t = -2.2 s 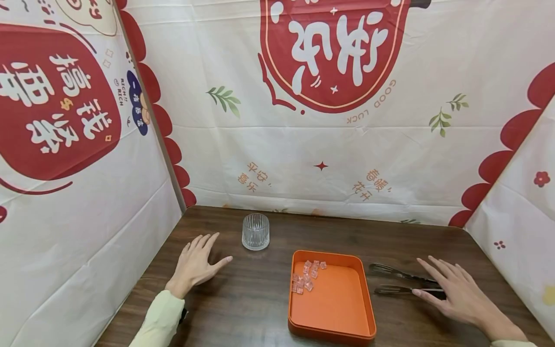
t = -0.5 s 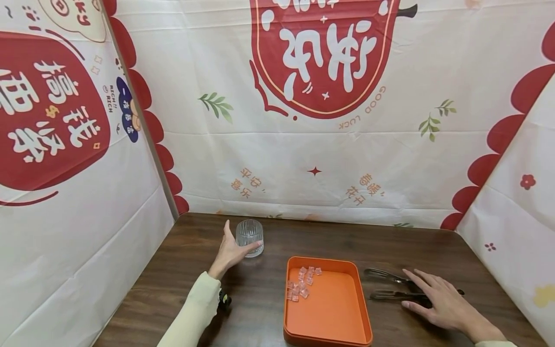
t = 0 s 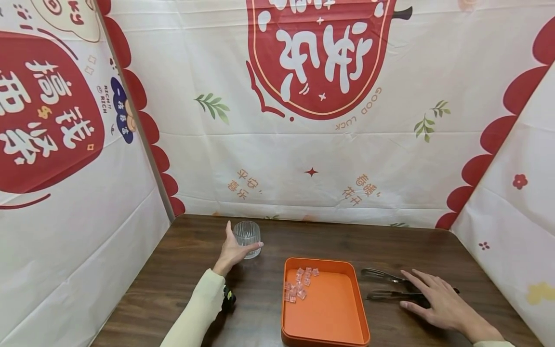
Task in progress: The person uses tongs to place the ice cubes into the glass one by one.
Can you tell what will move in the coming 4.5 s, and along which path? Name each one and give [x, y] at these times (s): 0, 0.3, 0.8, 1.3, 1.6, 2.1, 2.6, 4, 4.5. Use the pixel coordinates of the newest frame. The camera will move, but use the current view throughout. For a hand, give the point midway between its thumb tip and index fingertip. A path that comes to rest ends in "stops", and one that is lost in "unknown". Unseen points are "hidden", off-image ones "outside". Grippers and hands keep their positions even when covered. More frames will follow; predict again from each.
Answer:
ribbed clear glass: [247, 239] [248, 239] [247, 241] [246, 246] [245, 251] [246, 261] [245, 271] [251, 287] [251, 287]
metal tongs: [405, 287] [405, 287] [405, 287] [405, 287] [405, 287] [405, 287] [405, 287] [408, 282] [396, 272]
left hand: [253, 231] [258, 233] [257, 235] [256, 240] [256, 245] [257, 255] [257, 266] [264, 281] [264, 282]
right hand: [410, 287] [410, 287] [408, 288] [403, 286] [402, 287] [402, 288] [403, 288] [407, 282] [394, 273]

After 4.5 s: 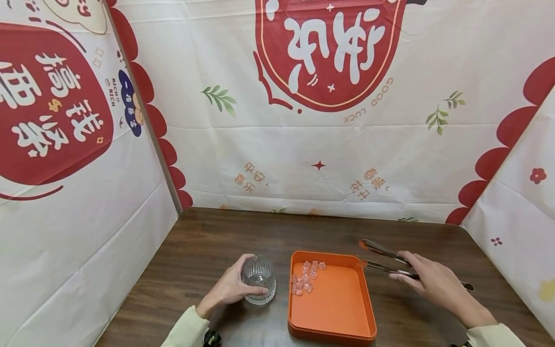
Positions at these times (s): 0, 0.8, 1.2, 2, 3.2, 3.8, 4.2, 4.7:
metal tongs: [405, 267] [375, 265] [367, 267] [355, 269] [342, 273] [345, 279] stops
right hand: [403, 267] [377, 267] [368, 270] [356, 273] [343, 278] [345, 285] [347, 287] [350, 287]

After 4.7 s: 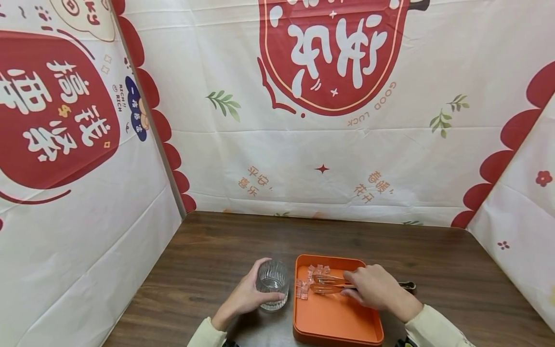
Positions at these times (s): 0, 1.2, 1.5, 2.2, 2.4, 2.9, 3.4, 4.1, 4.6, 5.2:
metal tongs: [352, 284] [358, 274] [359, 271] [353, 263] [350, 261] [338, 258] [324, 258] [317, 259] stops
clear ice cube: [320, 284] [321, 269] [321, 265] [313, 257] [309, 255] [298, 254] [283, 256] [277, 258] [274, 261] [277, 286]
right hand: [356, 291] [361, 281] [361, 277] [355, 269] [352, 266] [342, 264] [327, 264] [320, 266] [317, 269] [317, 270]

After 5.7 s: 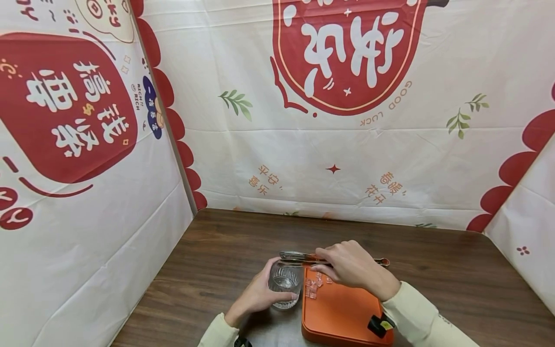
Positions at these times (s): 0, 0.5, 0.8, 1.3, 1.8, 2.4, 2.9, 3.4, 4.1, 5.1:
metal tongs: [325, 259] [338, 258] [351, 259] [363, 270] [363, 277] [363, 280] [366, 284] [365, 284] [365, 284] [363, 278]
right hand: [329, 267] [341, 266] [352, 267] [365, 278] [366, 285] [364, 288] [367, 292] [367, 293] [366, 293] [367, 285]

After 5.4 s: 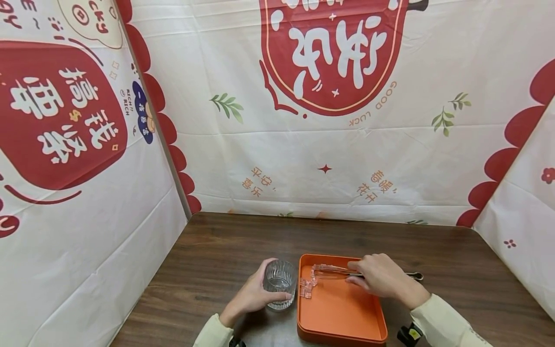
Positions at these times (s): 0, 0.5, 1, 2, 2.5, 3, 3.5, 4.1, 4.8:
metal tongs: [357, 272] [360, 265] [360, 261] [355, 259] [348, 256] [337, 254] [332, 254] [328, 256] [325, 258]
clear ice cube: [320, 270] [321, 261] [319, 256] [314, 254] [306, 253] [296, 252] [290, 252] [287, 255] [285, 258]
right hand: [361, 280] [363, 273] [364, 269] [359, 266] [352, 263] [341, 260] [335, 260] [331, 263] [328, 266]

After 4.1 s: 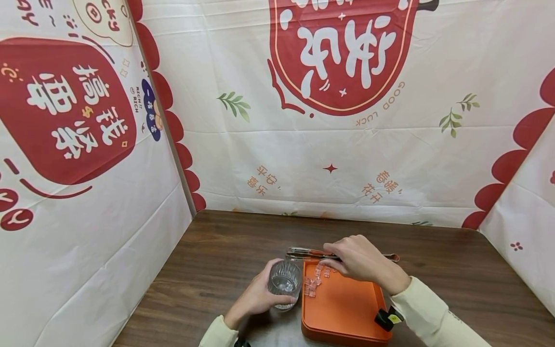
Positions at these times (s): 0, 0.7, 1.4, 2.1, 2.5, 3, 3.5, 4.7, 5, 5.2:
metal tongs: [334, 255] [330, 257] [328, 259] [337, 260] [349, 259] [357, 262] [357, 269] [355, 279] stops
clear ice cube: [292, 254] [290, 256] [286, 278] hidden hidden hidden hidden hidden hidden hidden
right hand: [337, 262] [334, 265] [333, 267] [341, 267] [348, 267] [357, 267] [357, 278] [357, 287] stops

